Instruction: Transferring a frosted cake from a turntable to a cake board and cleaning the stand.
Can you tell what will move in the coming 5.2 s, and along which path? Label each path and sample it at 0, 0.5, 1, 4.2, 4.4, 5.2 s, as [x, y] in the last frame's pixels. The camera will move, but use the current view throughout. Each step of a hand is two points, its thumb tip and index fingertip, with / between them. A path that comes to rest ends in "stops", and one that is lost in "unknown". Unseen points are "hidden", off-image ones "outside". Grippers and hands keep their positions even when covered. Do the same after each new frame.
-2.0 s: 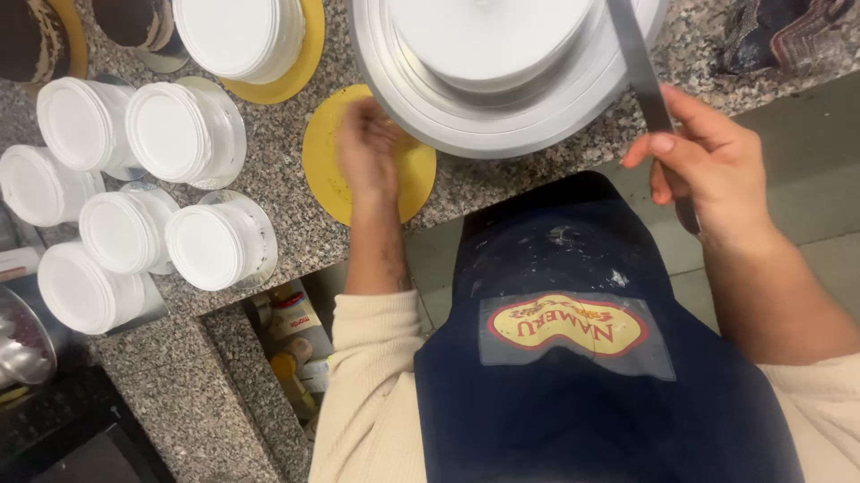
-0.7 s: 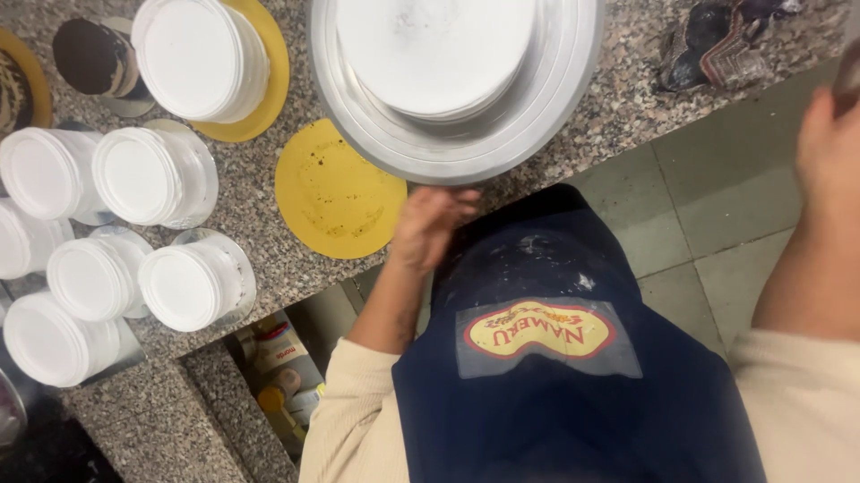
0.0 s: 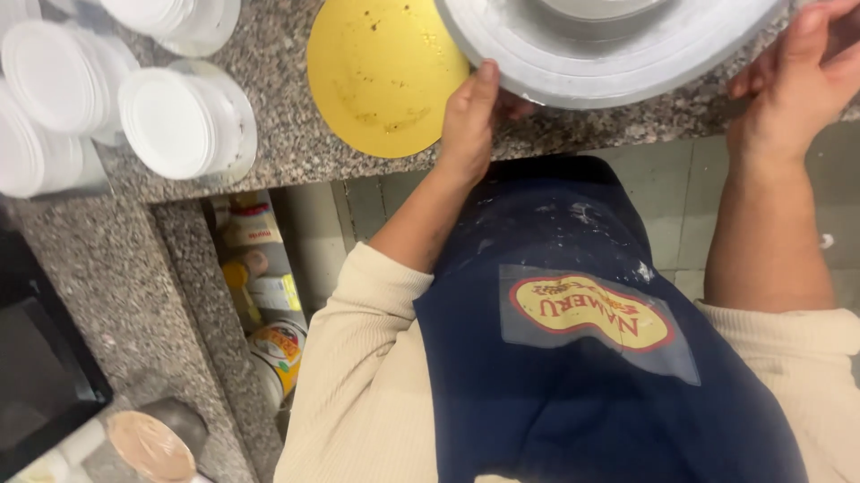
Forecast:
silver cake turntable: [611, 27] [609, 7] [600, 3] outside outside outside
large white frosted cake: [605, 5] outside outside outside outside outside
left hand: [483, 66]/[519, 82] [561, 119]/[575, 116] [543, 142]/[501, 66] outside [524, 142]/[522, 115] [701, 191]/[750, 134]
right hand: [801, 20]/[798, 30] [757, 27]/[777, 22] [765, 14]/[777, 12] unknown

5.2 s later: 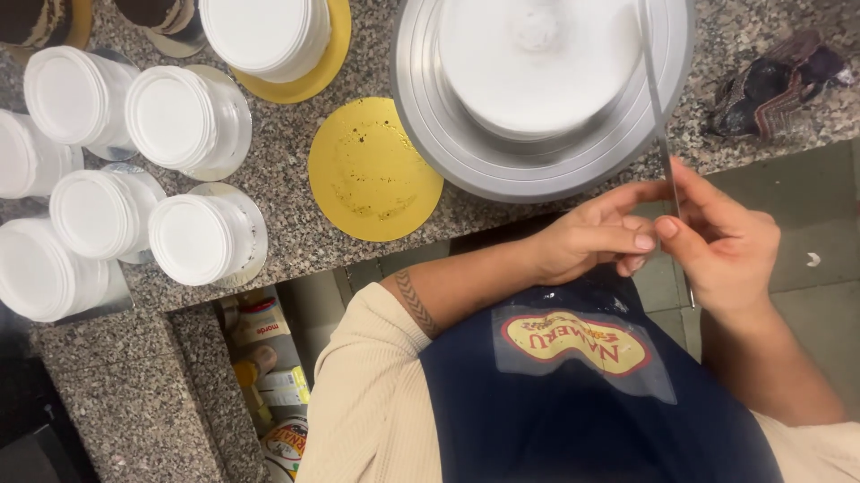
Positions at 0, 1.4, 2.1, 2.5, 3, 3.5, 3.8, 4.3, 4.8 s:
long metal palette knife: [662, 134] [621, 137] [598, 133] [849, 52] [785, 98] [822, 123] [778, 131] [704, 122] [680, 112]
silver cake turntable: [542, 67] [542, 67] [542, 67] [542, 67] [526, 52] [529, 64] [555, 58] stops
large white frosted cake: [540, 47] [540, 47] [540, 47] [540, 47] [525, 26] [526, 39] [557, 38] stops
left hand: [645, 238]/[676, 193] [616, 228]/[642, 181] [561, 277]/[579, 251] [558, 292]/[551, 284] [499, 181]/[507, 180] [391, 143]/[402, 126] [602, 257]/[618, 232] [654, 227]/[709, 212] [646, 215]/[684, 195]
right hand: [661, 218]/[680, 167] [624, 209]/[632, 154] [666, 227]/[653, 172] [815, 78]/outside [738, 178]/[776, 143] [779, 187]/[805, 153] [766, 171]/[760, 130] [732, 167]/[674, 125] [722, 156]/[655, 116]

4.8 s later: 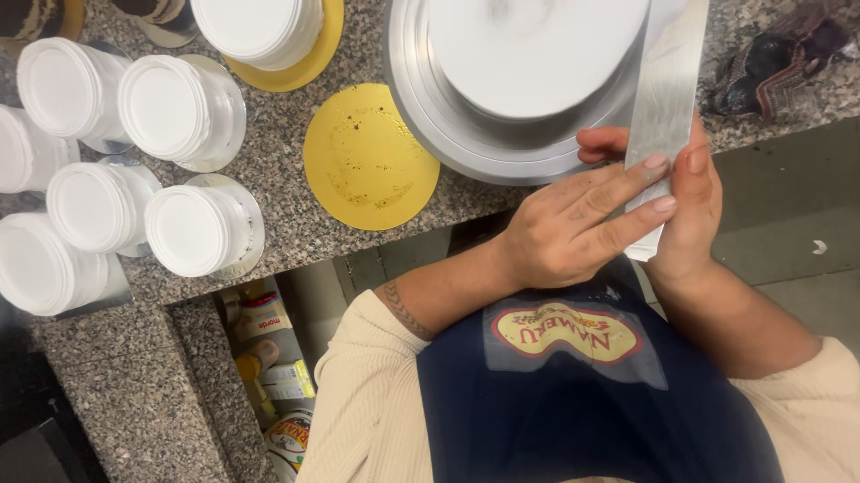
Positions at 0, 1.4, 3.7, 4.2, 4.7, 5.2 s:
long metal palette knife: [665, 107] [663, 102] outside outside [741, 30] [566, 89]
silver cake turntable: [531, 56] [531, 56] [518, 54] [562, 39] [600, 25] [608, 39]
large white frosted cake: [536, 38] [536, 38] [517, 28] [585, 6] outside outside
left hand: [635, 213]/[671, 194] [637, 212]/[668, 188] [396, 129]/[419, 116] [542, 192]/[557, 204] [511, 155]/[520, 141] [520, 159]/[527, 140]
right hand: [709, 152]/[643, 111] [695, 151]/[637, 100] outside unknown

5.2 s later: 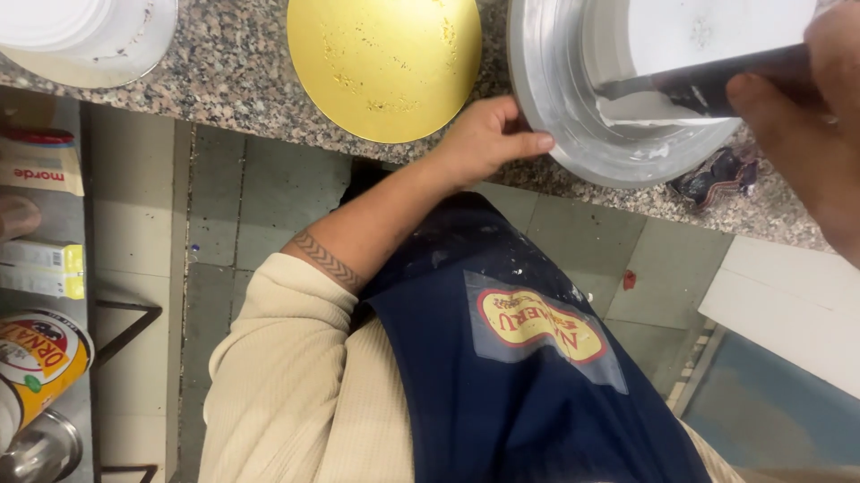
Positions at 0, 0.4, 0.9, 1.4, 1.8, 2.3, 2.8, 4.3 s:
long metal palette knife: [705, 83] [687, 79] [681, 84] [696, 97] [693, 97] [700, 101] [664, 93] [694, 94]
silver cake turntable: [658, 64] [646, 74] [637, 77] [642, 76] [635, 74] [630, 71] [622, 69] [627, 74]
large white frosted cake: [699, 38] [685, 45] [670, 50] [681, 55] [677, 56] [668, 58] [657, 56] [664, 58]
left hand: [547, 135]/[550, 119] [561, 160]/[568, 137] [557, 151]/[562, 127] [537, 108]/[544, 89] [525, 89]/[529, 80] [519, 87]/[507, 86] [537, 107]/[536, 104] [526, 101]/[527, 72]
right hand: [746, 97]/[765, 85] [735, 114]/[750, 83] [760, 131]/[746, 86] [754, 138]/[755, 92] [766, 134]/[736, 89] [777, 135]/[745, 84] [769, 112]/[745, 69] [730, 104]/[745, 91]

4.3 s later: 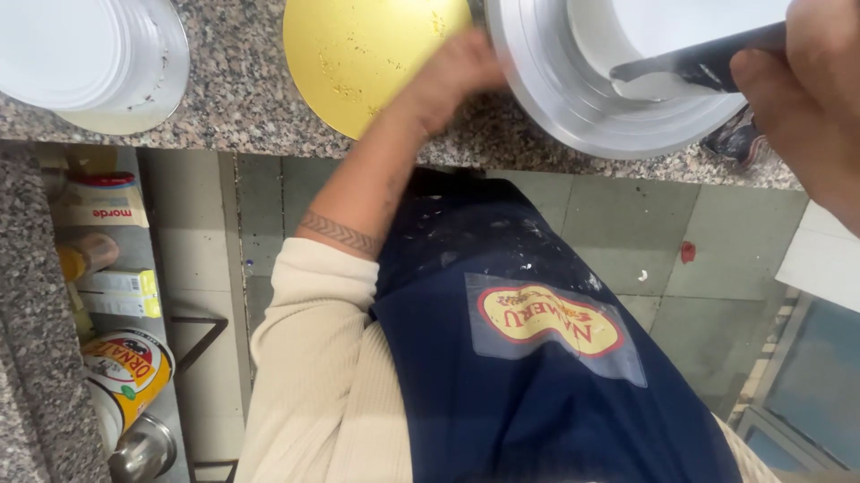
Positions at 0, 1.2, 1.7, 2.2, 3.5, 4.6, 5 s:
long metal palette knife: [699, 67] [687, 72] [757, 142] [804, 188] [827, 216] hidden [657, 94]
silver cake turntable: [638, 47] [624, 41] [613, 38] [625, 40] [674, 32] [639, 54] [613, 80]
large white frosted cake: [679, 24] [664, 24] [651, 21] [650, 25] [696, 1] [677, 38] [650, 57]
left hand: [525, 92]/[527, 61] [503, 85]/[514, 52] outside [486, 168]/[491, 154] [497, 153]/[502, 139] [501, 115]/[503, 97] [539, 168]/[543, 129]

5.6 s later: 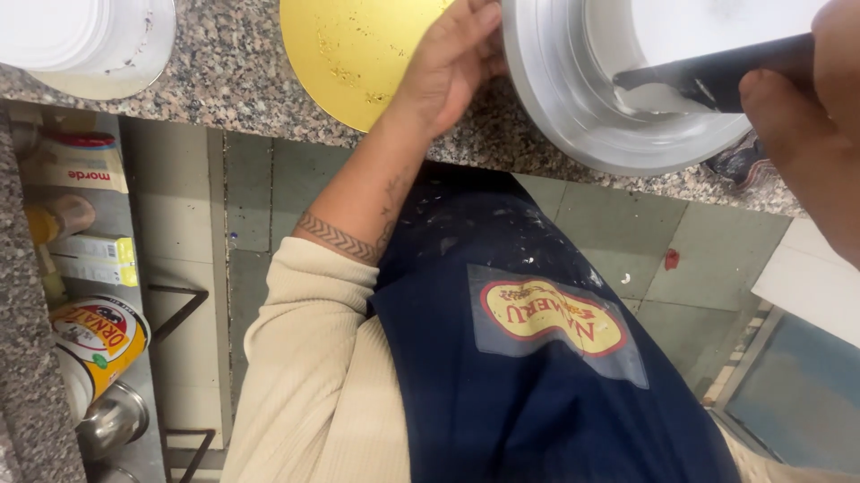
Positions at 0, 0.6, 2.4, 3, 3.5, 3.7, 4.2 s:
long metal palette knife: [712, 76] [709, 81] outside [774, 131] [735, 102] [731, 101] [721, 93]
silver cake turntable: [652, 56] [655, 55] outside outside stops
large white frosted cake: [705, 30] [702, 26] outside outside stops
left hand: [493, 17]/[514, 13] [527, 88]/[542, 63] outside [650, 223]/[676, 187] [690, 211]/[714, 181] [688, 209]/[712, 178] [685, 199]/[707, 174]
right hand: [752, 81]/[770, 77] [755, 89]/[770, 80] [833, 197]/outside [735, 222]/[767, 164] [702, 206]/[733, 144] [697, 202]/[731, 141] [687, 197]/[721, 133]

